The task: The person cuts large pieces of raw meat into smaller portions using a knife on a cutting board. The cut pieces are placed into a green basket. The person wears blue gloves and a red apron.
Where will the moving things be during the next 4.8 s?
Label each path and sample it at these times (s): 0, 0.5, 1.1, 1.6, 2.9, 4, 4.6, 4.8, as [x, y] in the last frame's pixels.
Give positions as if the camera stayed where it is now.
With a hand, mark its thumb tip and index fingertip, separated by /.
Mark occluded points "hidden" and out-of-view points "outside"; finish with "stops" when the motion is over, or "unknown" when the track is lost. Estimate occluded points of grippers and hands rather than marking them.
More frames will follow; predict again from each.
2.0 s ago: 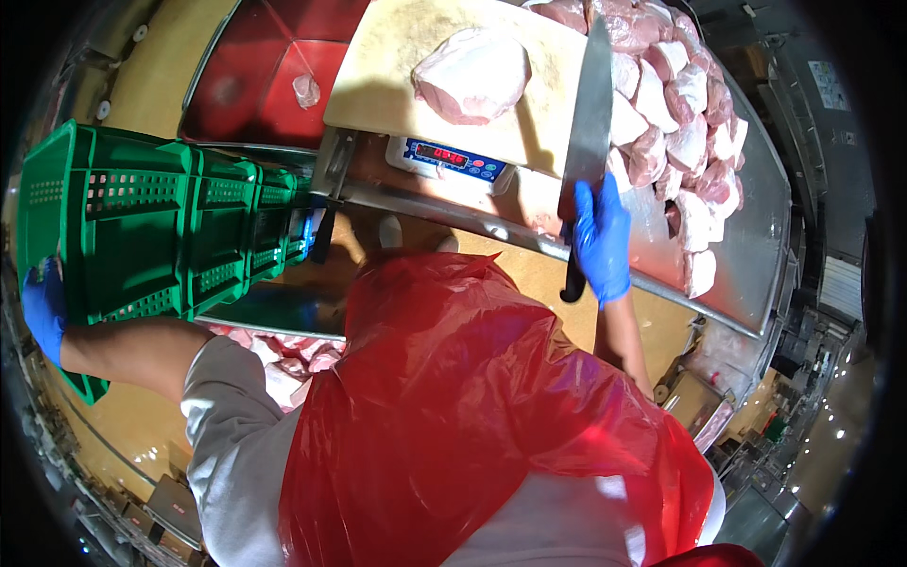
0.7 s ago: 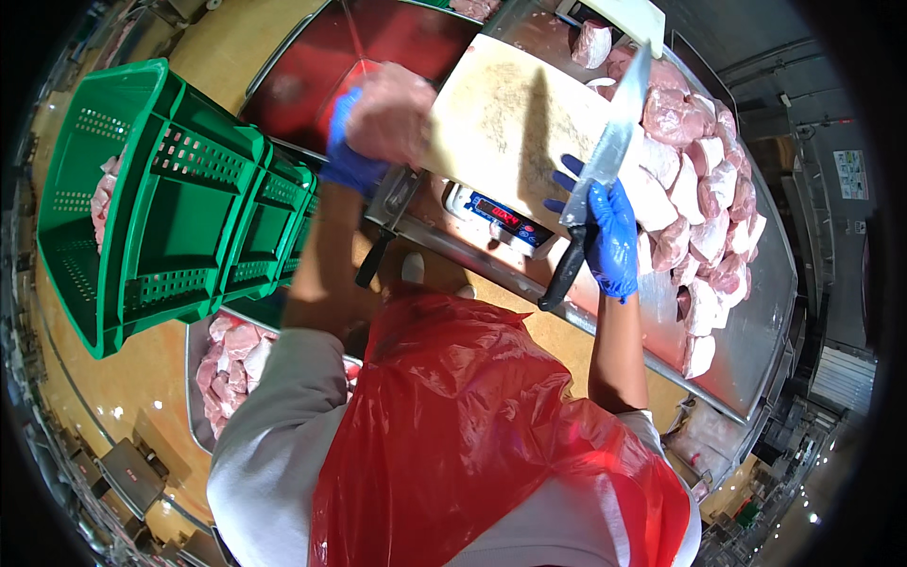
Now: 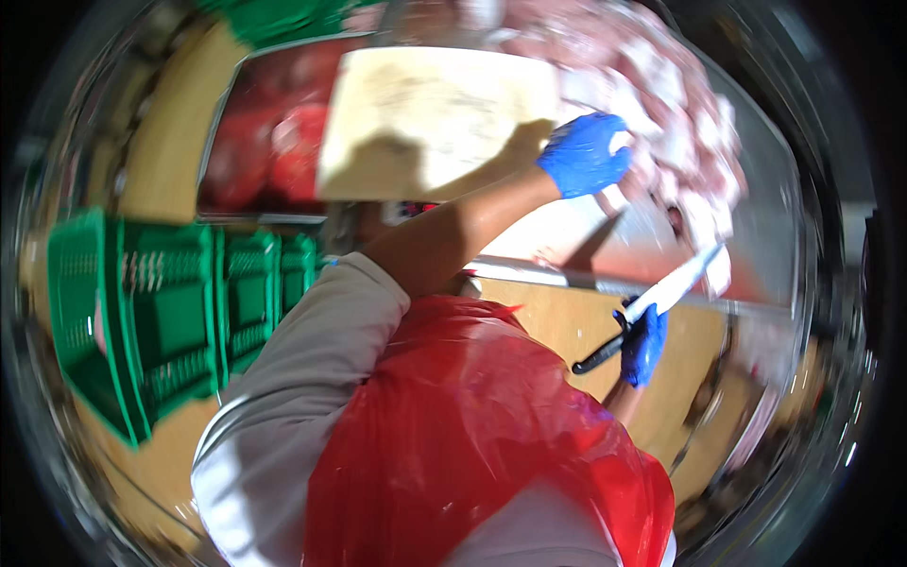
large black-handled knife: [652, 305] [626, 382] [650, 335] [611, 267] [440, 139] [507, 207] [508, 154] [489, 146]
thick fat-covered pork chunk: hidden [610, 161] [611, 207] [584, 235] [451, 125] [449, 124] stops
left hand: [617, 152]/[613, 125] [629, 152]/[602, 120] [612, 218]/[604, 205] [561, 245]/[555, 240] [422, 176]/[412, 158] [357, 195]/[345, 186] [357, 94]/[350, 62] [453, 84]/[446, 65]
right hand: [655, 305]/[645, 294] [624, 383]/[619, 376] [644, 337]/[636, 330] [614, 262]/[609, 256] [468, 183]/[480, 171] [539, 231]/[536, 215] [501, 160]/[495, 152] [484, 135]/[480, 130]

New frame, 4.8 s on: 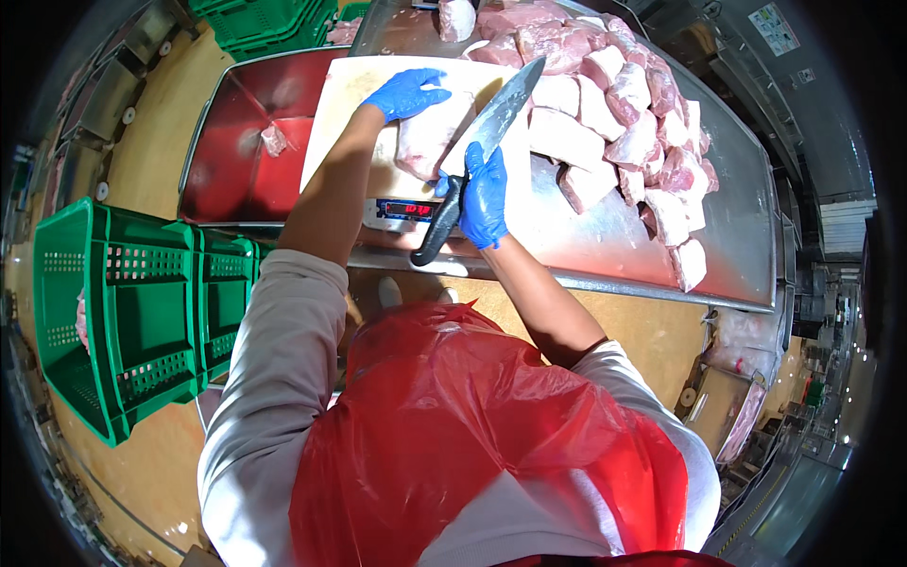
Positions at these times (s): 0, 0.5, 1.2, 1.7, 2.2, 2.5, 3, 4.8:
large black-handled knife: [478, 153] [501, 118] [549, 204] [419, 144] [564, 193] [508, 131] [428, 134] [471, 174]
thin meat trimming: hidden hidden hidden [414, 160] [62, 297] hidden hidden hidden
left hand: [445, 95]/[439, 77] [392, 164]/[377, 155] [401, 175]/[398, 167] [420, 176]/[416, 170] [73, 291]/[71, 290] [336, 98]/[335, 68] [376, 171]/[377, 155] [388, 142]/[383, 139]
right hand: [473, 143]/[470, 138] [501, 134]/[501, 128] [583, 232]/[582, 217] [454, 173]/[451, 156] [568, 230]/[574, 216] [500, 139]/[500, 138] [444, 168]/[455, 158] [478, 221]/[489, 204]

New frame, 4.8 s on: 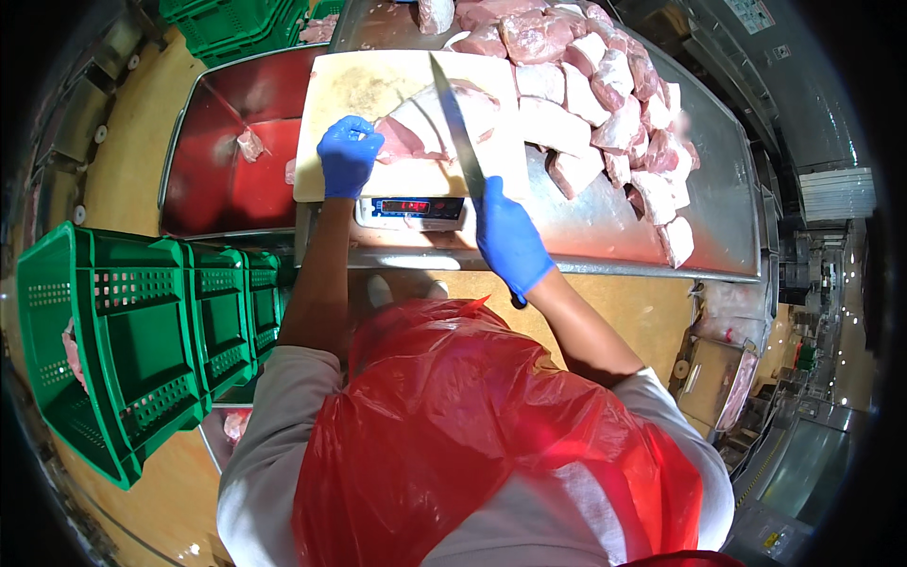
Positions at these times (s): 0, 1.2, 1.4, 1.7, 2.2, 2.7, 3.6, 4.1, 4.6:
large black-handled knife: [469, 167] [491, 223] [555, 195] [549, 154] [528, 122] [489, 87] [648, 304] [607, 383] [611, 363]
thick fat-covered pork chunk: [442, 120] [442, 120] [442, 120] [442, 120] [442, 120] [400, 152] [253, 166] stops
long fat-covered pork chunk: [554, 126] [554, 126] [554, 126] [554, 126] [554, 126] [554, 126] [554, 126] [551, 131] [583, 168]
pink meat slice: [397, 139] [239, 196] [41, 344] hidden hidden hidden hidden hidden hidden
left hand: [379, 140]/[374, 137] [201, 209]/[203, 204] [37, 366]/[31, 358] [56, 359]/[46, 348] [352, 162]/[353, 143] [399, 172]/[404, 140] [583, 193]/[580, 169] [552, 140]/[562, 114] [577, 164]/[567, 142]
right hand: [479, 214]/[489, 196] [527, 257]/[525, 243] [559, 231]/[567, 224] [554, 189]/[558, 179] [524, 121]/[512, 125] [490, 112]/[468, 97] [647, 313]/[641, 303] [606, 384]/[600, 378] [610, 364]/[602, 357]

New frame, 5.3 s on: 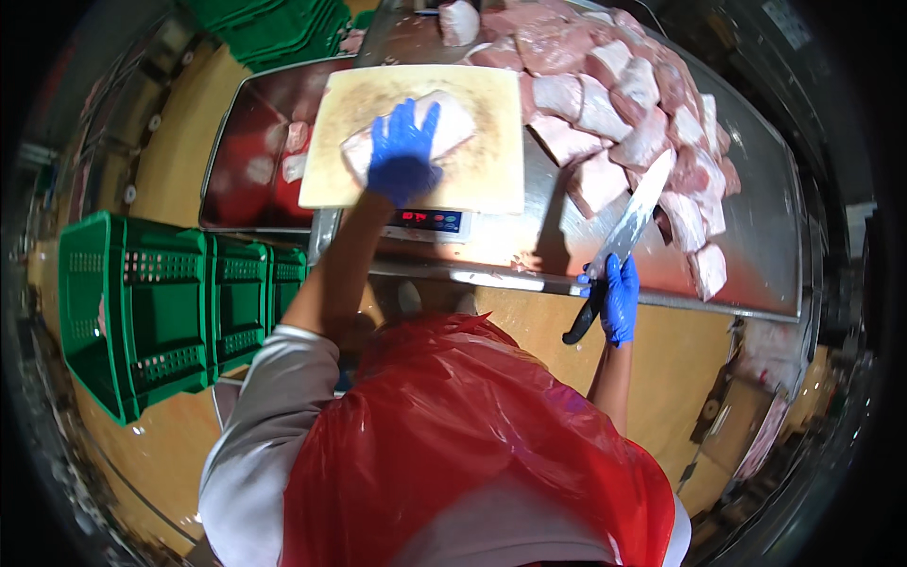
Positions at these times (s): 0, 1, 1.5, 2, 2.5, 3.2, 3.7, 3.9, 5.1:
large black-handled knife: [621, 244] [462, 248] [417, 175] [433, 229] [495, 178] [565, 192] [498, 195] [450, 153] [396, 135]
long fat-covered pork chunk: [410, 136] [352, 147] [352, 147] [352, 147] [352, 147] [428, 168] [410, 160] [389, 151] [374, 153]
fatty meat end slice: hidden [371, 170] [378, 178] [345, 184] [71, 309] hidden hidden hidden hidden
left hand: [433, 163]/[432, 111] [370, 183]/[351, 163] [375, 186]/[360, 168] [338, 186]/[324, 173] [72, 287]/[60, 296] [428, 150]/[473, 133] [435, 205]/[406, 152] [399, 177]/[370, 142] [388, 205]/[386, 188]
right hand: [611, 257]/[603, 253] [491, 283]/[492, 264] [437, 223]/[440, 202] [470, 271]/[468, 256] [486, 217]/[502, 206] [551, 223]/[559, 223] [503, 241]/[513, 235] [470, 195]/[477, 186] [402, 180]/[414, 165]

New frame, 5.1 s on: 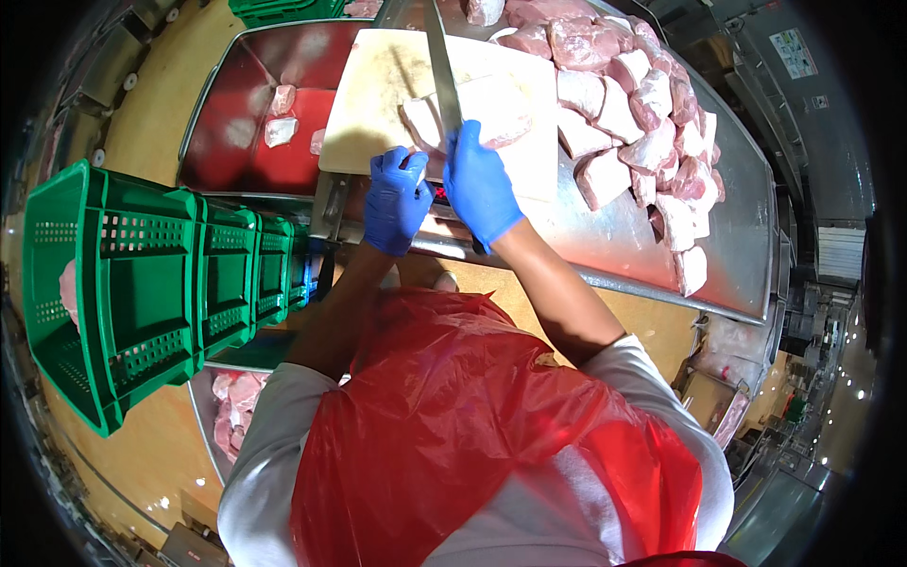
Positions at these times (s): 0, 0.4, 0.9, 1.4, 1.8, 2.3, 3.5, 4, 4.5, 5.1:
large black-handled knife: [449, 106] [464, 196] [510, 175] [437, 135] [447, 175] [436, 144] [469, 194] [598, 173] [587, 144] [423, 107]
long fat-covered pork chunk: [475, 113] [475, 113] [475, 113] [475, 113] [475, 113] [475, 113] [475, 113] [475, 113] [487, 115] [449, 118]
small meat scrap: [415, 156] [355, 157] hidden hidden hidden hidden hidden hidden hidden hidden
long pink meat slice: hidden hidden [417, 135] [414, 134] [417, 139] [429, 197] [342, 139] hidden hidden hidden
left hand: [422, 178]/[424, 160] [353, 163]/[349, 145] [89, 201]/[85, 191] [410, 135]/[400, 137] [394, 127]/[388, 115] [419, 205]/[412, 186] [302, 146]/[317, 126] [72, 230]/[54, 227] [474, 137]/[486, 88] [391, 157]/[390, 153]
right hand: [449, 154]/[463, 140] [484, 247]/[486, 231] [512, 231]/[526, 221] [442, 180]/[453, 164] [461, 224]/[470, 207] [456, 201]/[463, 186] [502, 244]/[504, 230] [579, 204]/[577, 203] [562, 181]/[572, 170] [448, 141]/[451, 122]

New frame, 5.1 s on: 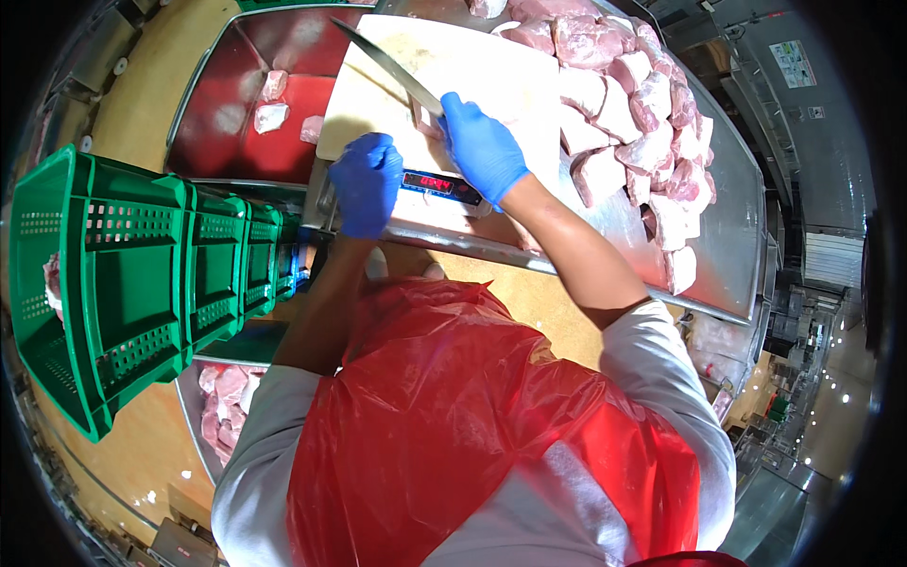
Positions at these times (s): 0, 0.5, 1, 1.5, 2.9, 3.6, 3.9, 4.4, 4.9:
large black-handled knife: [422, 96] [513, 151] [459, 80] [517, 148] [464, 128] [553, 195] [476, 127] [516, 196] [467, 138]
left hand: [386, 147]/[386, 143] [436, 142]/[424, 125] [451, 156]/[451, 147] [412, 166]/[412, 161] [411, 144]/[423, 124] [416, 159]/[402, 140] [453, 155]/[441, 151] [411, 151]/[406, 159] [429, 144]/[416, 151]
right hand: [447, 132]/[451, 113] [541, 200]/[550, 191] [478, 121]/[485, 110] [564, 171]/[545, 155] [477, 172]/[488, 166] [571, 231]/[580, 226] [489, 172]/[497, 167] [547, 230]/[550, 218] [480, 191]/[488, 179]

